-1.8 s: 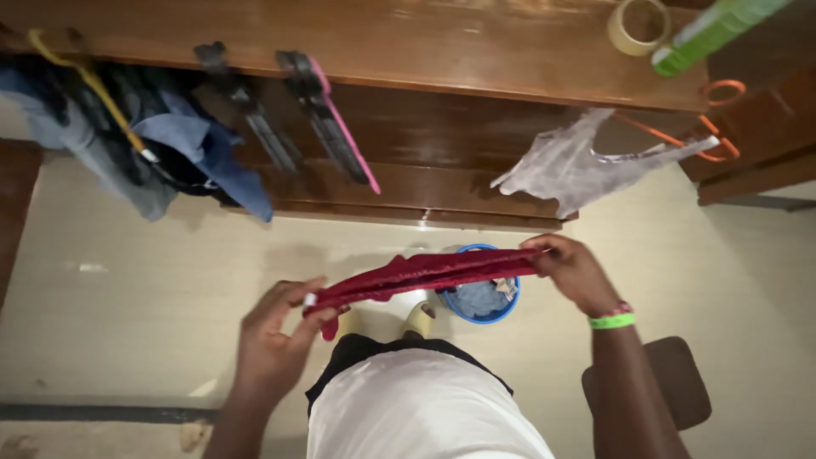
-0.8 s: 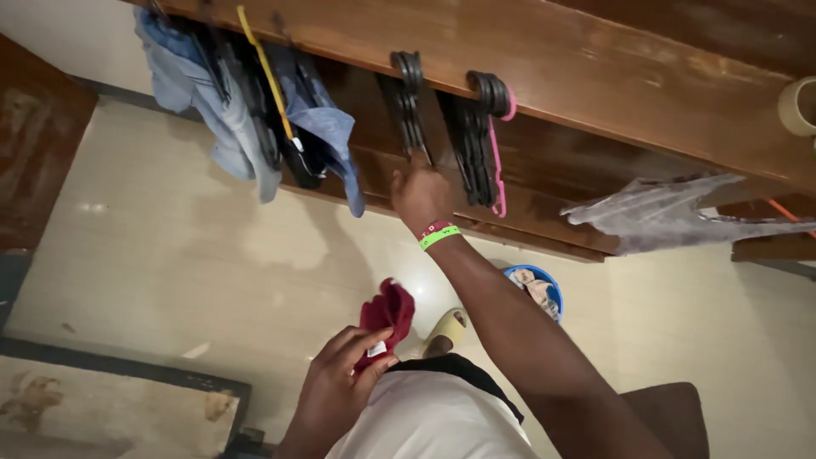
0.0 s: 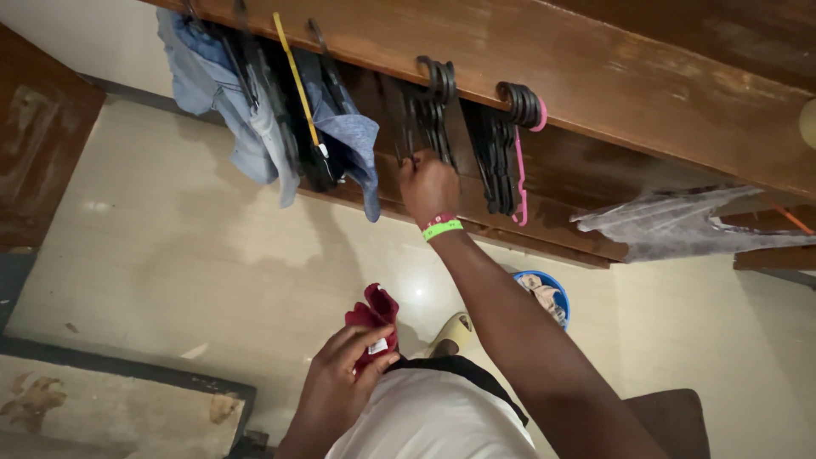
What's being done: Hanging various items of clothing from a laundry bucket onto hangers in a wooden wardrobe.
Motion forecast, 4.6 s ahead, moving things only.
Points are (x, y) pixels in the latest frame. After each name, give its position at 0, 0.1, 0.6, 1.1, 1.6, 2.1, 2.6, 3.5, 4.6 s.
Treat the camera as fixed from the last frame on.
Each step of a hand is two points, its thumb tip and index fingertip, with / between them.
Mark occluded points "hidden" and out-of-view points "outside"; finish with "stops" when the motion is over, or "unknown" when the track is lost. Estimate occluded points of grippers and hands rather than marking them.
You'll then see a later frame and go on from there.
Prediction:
red shorts: (375, 319) (378, 317) (380, 296) (426, 305) (475, 338) (488, 330) (476, 336) (485, 315) (515, 310)
black plastic hanger: (416, 125) (407, 128) (451, 237) (578, 295) (604, 293) (613, 302) (629, 323) outside outside
left hand: (393, 356)/(388, 327) (391, 352)/(387, 324) (390, 322)/(385, 289) (420, 318)/(425, 274) (465, 327)/(472, 286) (479, 328)/(485, 287) (479, 327)/(491, 291) (486, 323)/(491, 283) (526, 338)/(529, 296)
right hand: (407, 160)/(414, 160) (405, 167)/(414, 165) (496, 291)/(500, 285) (610, 303)/(605, 292) (631, 285)/(630, 273) (629, 276)/(625, 270) (616, 278)/(616, 266) (778, 383)/(720, 350) (615, 290)/(596, 278)

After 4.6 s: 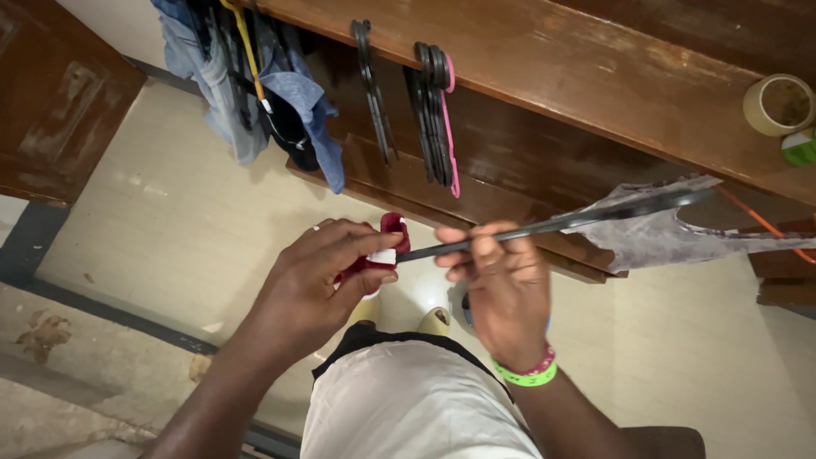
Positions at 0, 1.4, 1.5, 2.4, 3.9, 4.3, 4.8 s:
red shorts: (381, 250) (389, 275) (387, 278) (358, 281) (377, 255) (376, 264) (376, 263)
black plastic hanger: (555, 224) (447, 240) (422, 248) (402, 259) (401, 232) (395, 236) (387, 226)
left hand: (390, 278)/(396, 238) (379, 273)/(390, 235) (379, 274)/(388, 238) (335, 284)/(319, 254) (285, 277)/(276, 246) (301, 276)/(282, 237) (273, 256)/(267, 246)
right hand: (490, 243)/(477, 233) (491, 238)/(492, 227) (474, 247)/(472, 235) (403, 250)/(402, 250) (510, 231)/(505, 222) (511, 229)/(505, 217) (527, 225)/(516, 211)

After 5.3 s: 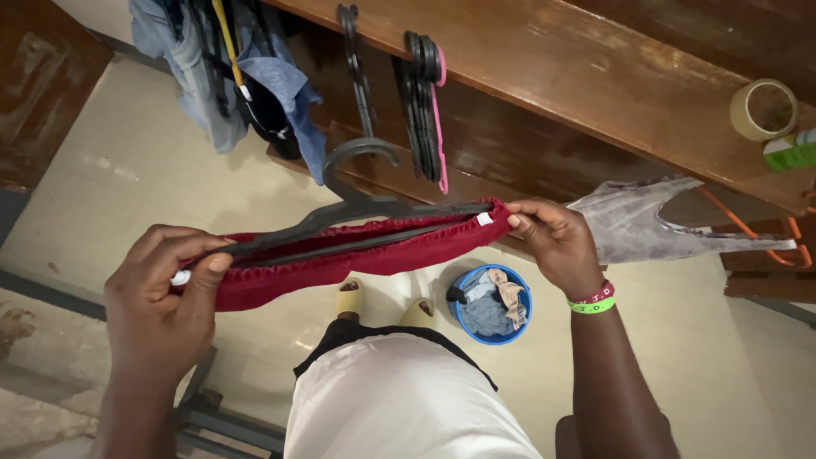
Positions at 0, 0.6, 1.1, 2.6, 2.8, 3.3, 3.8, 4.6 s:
red shorts: (357, 256) (352, 255) (387, 250) (305, 236) (293, 231) (299, 231) (325, 204) (337, 158)
black plastic hanger: (361, 217) (364, 221) (401, 220) (291, 215) (284, 212) (295, 196) (320, 162) (315, 79)
left hand: (229, 250)/(222, 242) (237, 256)/(236, 245) (257, 279)/(255, 238) (233, 329)/(213, 316) (238, 343)/(228, 313) (257, 193)/(270, 180) (282, 161)/(290, 149) (291, 188)/(295, 175)
right hand: (514, 221)/(503, 208) (497, 224)/(490, 201) (534, 209)/(529, 194) (275, 238)/(271, 233) (267, 248)/(266, 217) (292, 225)/(297, 195) (324, 181)/(333, 162) (312, 88)/(315, 85)

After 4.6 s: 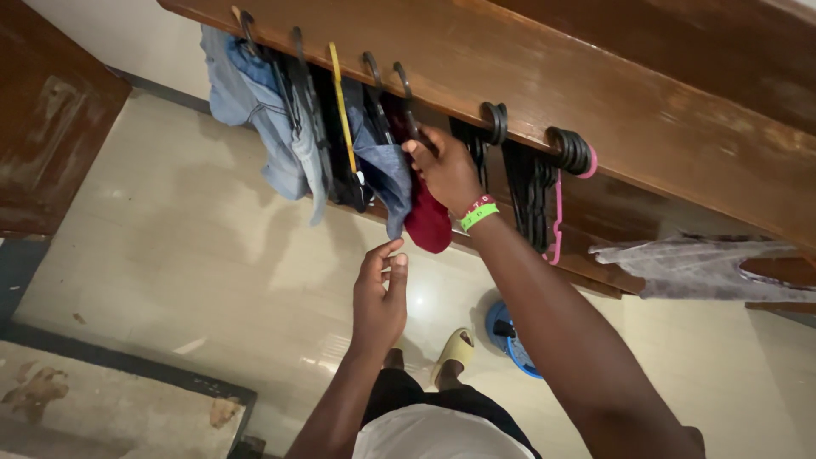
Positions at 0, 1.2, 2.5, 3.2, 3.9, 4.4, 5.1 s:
black plastic hanger: (414, 138) (390, 138) stops
light blue denim shorts: (536, 332) (536, 332) (536, 332) (538, 319) (539, 321) (562, 336) (608, 353)
left hand: (404, 259)/(401, 241) (434, 295)/(433, 282) (544, 363)/(537, 352) (532, 364)/(525, 353) (526, 359)/(517, 350) (547, 365)/(542, 355) (535, 371)/(530, 360)
right hand: (410, 146)/(407, 140) (482, 316)/(481, 306) (522, 331)/(533, 329) (530, 335)/(528, 334) (515, 344)/(520, 336) (518, 360)/(530, 354) (559, 397)/(568, 394)

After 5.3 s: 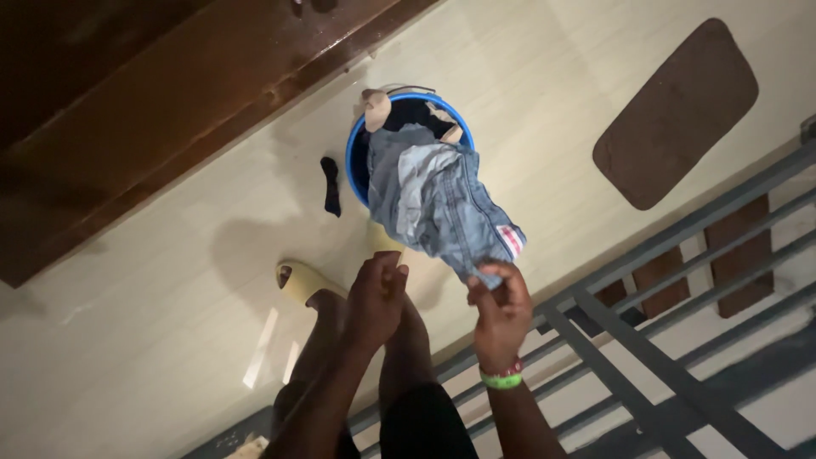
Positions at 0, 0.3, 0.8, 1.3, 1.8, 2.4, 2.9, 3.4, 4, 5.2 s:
light blue denim shorts: (440, 207) (447, 259) (401, 401) (382, 394) (347, 322) outside outside outside outside outside
left hand: (404, 270)/(395, 255) (400, 297)/(395, 274) (423, 409)/(437, 365) (360, 437)/(390, 398) (262, 396)/(255, 333) outside outside outside outside outside
right hand: (472, 277)/(482, 265) (492, 361)/(504, 353) outside (521, 365)/(512, 332) (489, 275)/(491, 236) outside (287, 359)/(247, 334) (165, 355)/(83, 328) outside outside/(2, 305)

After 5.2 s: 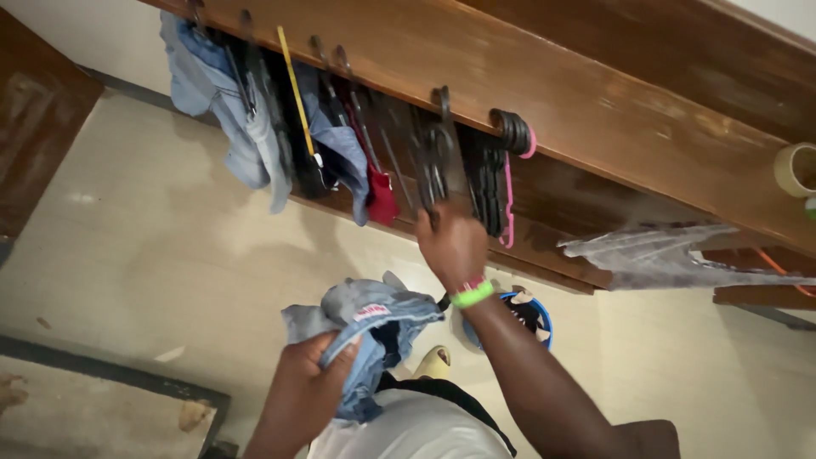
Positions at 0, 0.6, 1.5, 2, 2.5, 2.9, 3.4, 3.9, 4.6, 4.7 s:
light blue denim shorts: (363, 334) (422, 357) (509, 420) (504, 400) (507, 404) (513, 397) (511, 397) (513, 385) (536, 404) (529, 398)
black plastic hanger: (414, 159) (578, 320) outside outside outside outside outside outside outside outside
left hand: (354, 342)/(356, 356) (391, 333)/(392, 345) (490, 347)/(495, 342) (495, 335)/(508, 332) (511, 335)/(525, 337) (510, 326)/(520, 327) (536, 357)/(523, 332) (531, 346)/(520, 325) (558, 366)/(550, 337) (548, 355)/(546, 330)
right hand: (421, 212)/(432, 214) (573, 376)/(561, 342) (591, 390)/(581, 366) (598, 381)/(589, 362) (588, 385)/(583, 373) (602, 389)/(606, 388) (589, 384)/(576, 362) (592, 387)/(591, 374) (601, 392)/(600, 384) (595, 389)/(595, 383)

